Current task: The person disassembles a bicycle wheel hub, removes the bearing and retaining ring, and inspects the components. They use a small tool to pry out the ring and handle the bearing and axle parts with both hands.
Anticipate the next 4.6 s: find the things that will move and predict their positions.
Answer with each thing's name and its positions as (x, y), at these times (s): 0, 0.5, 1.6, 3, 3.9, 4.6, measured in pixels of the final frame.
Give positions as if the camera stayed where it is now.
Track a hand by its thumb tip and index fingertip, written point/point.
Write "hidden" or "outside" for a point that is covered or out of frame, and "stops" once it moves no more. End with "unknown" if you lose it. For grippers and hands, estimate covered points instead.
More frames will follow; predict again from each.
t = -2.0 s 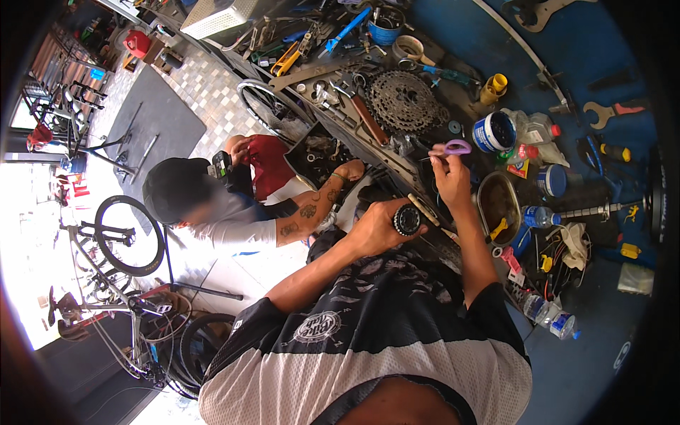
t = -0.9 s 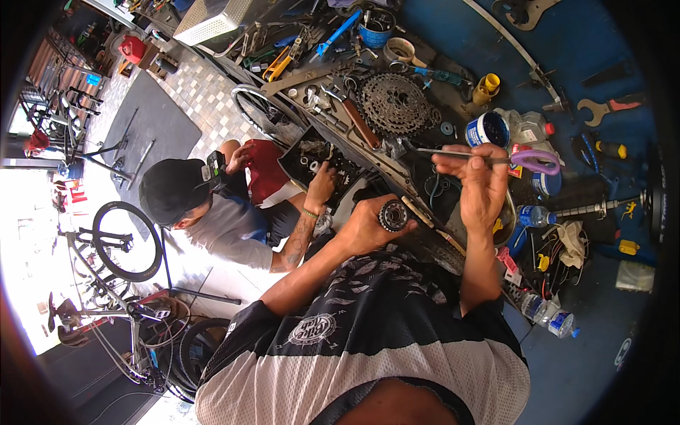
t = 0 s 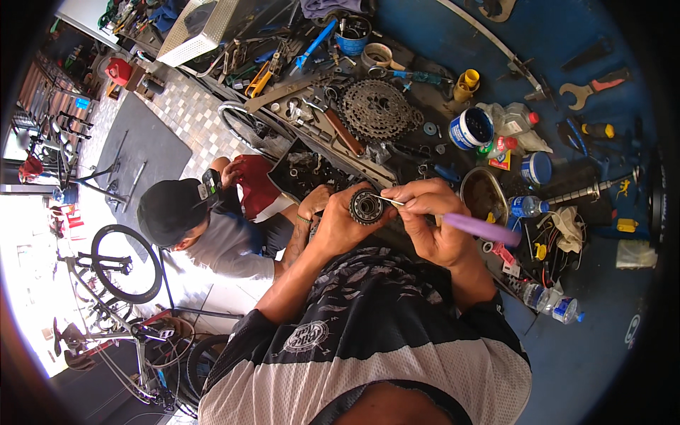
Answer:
purple-handled scissor blade: (448, 219) (449, 199) (447, 150) (451, 158) (443, 134) (427, 127)
left hand: (392, 215)/(377, 207) (383, 217)/(376, 200) (382, 220)/(371, 216) (382, 214)/(372, 210) (377, 214)/(371, 206) (373, 219)/(366, 211)
right hand: (399, 209)/(408, 202) (386, 205)/(387, 192) (395, 191)/(395, 182) (391, 190)/(390, 182) (391, 180)/(385, 174) (390, 173)/(381, 169)

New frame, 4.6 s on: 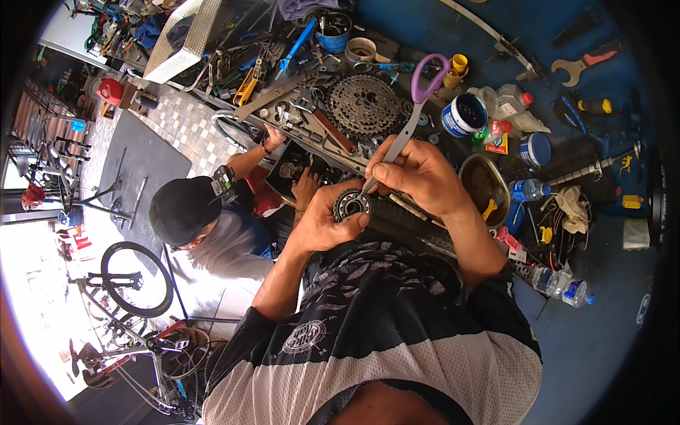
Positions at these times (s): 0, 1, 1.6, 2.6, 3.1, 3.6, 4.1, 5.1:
purple-handled scissor blade: (412, 120) (407, 128) (348, 159) (380, 127) (436, 106) (375, 141) (388, 132) (410, 103)
cylindrical metal hub core: (352, 207) (354, 198) (354, 192) (347, 187) (338, 192) (331, 192) (326, 194) (336, 214)
black hub shell with silver bearing ring: (352, 207) (354, 198) (354, 192) (347, 187) (338, 192) (331, 192) (326, 194) (336, 214)
left hand: (366, 219)/(359, 211) (367, 209)/(362, 200) (364, 207)/(359, 182) (366, 200)/(360, 186) (352, 219)/(346, 199) (360, 206)/(346, 192) (354, 208)/(340, 197) (367, 216)/(351, 205)
right hand: (378, 171)/(369, 168) (398, 169)/(383, 165) (366, 191)/(370, 172) (385, 172)/(387, 164) (427, 135)/(428, 129) (390, 156)/(391, 154) (394, 147)/(397, 133) (419, 118)/(421, 104)

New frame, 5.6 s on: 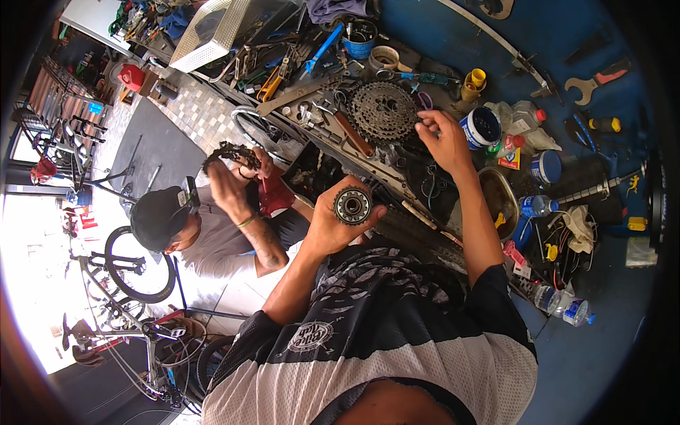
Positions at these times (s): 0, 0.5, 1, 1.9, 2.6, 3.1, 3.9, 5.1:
cylindrical metal hub core: (352, 206) (354, 201) (354, 203) (356, 203) (357, 203) (358, 202) (360, 198) (348, 189)
black hub shell with silver bearing ring: (352, 206) (354, 201) (354, 203) (356, 203) (357, 203) (358, 202) (360, 198) (410, 164)
left hand: (383, 214)/(367, 203) (384, 205)/(374, 187) (381, 211)/(373, 185) (382, 210)/(373, 187) (383, 211)/(376, 187) (384, 209)/(376, 187) (383, 207)/(377, 183) (380, 200)/(365, 191)
right hand: (418, 128)/(420, 115) (361, 227)/(359, 172) (358, 225)/(353, 179) (362, 226)/(353, 176) (361, 225)/(356, 179) (363, 222)/(354, 172) (367, 218)/(356, 171) (409, 186)/(411, 137)

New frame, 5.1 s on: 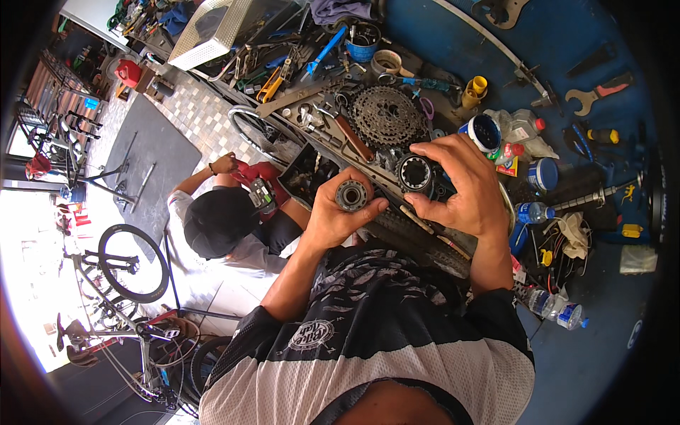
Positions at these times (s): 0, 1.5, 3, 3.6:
cylindrical metal hub core: (351, 195) (341, 180) stops
black hub shell with silver bearing ring: (415, 173) (404, 179) (422, 168) (466, 152)
left hand: (383, 207)/(368, 198) (378, 189)/(363, 182) stops
right hand: (414, 194)/(418, 147) (404, 202)/(406, 155) (427, 191)/(425, 177) (490, 157)/(470, 149)

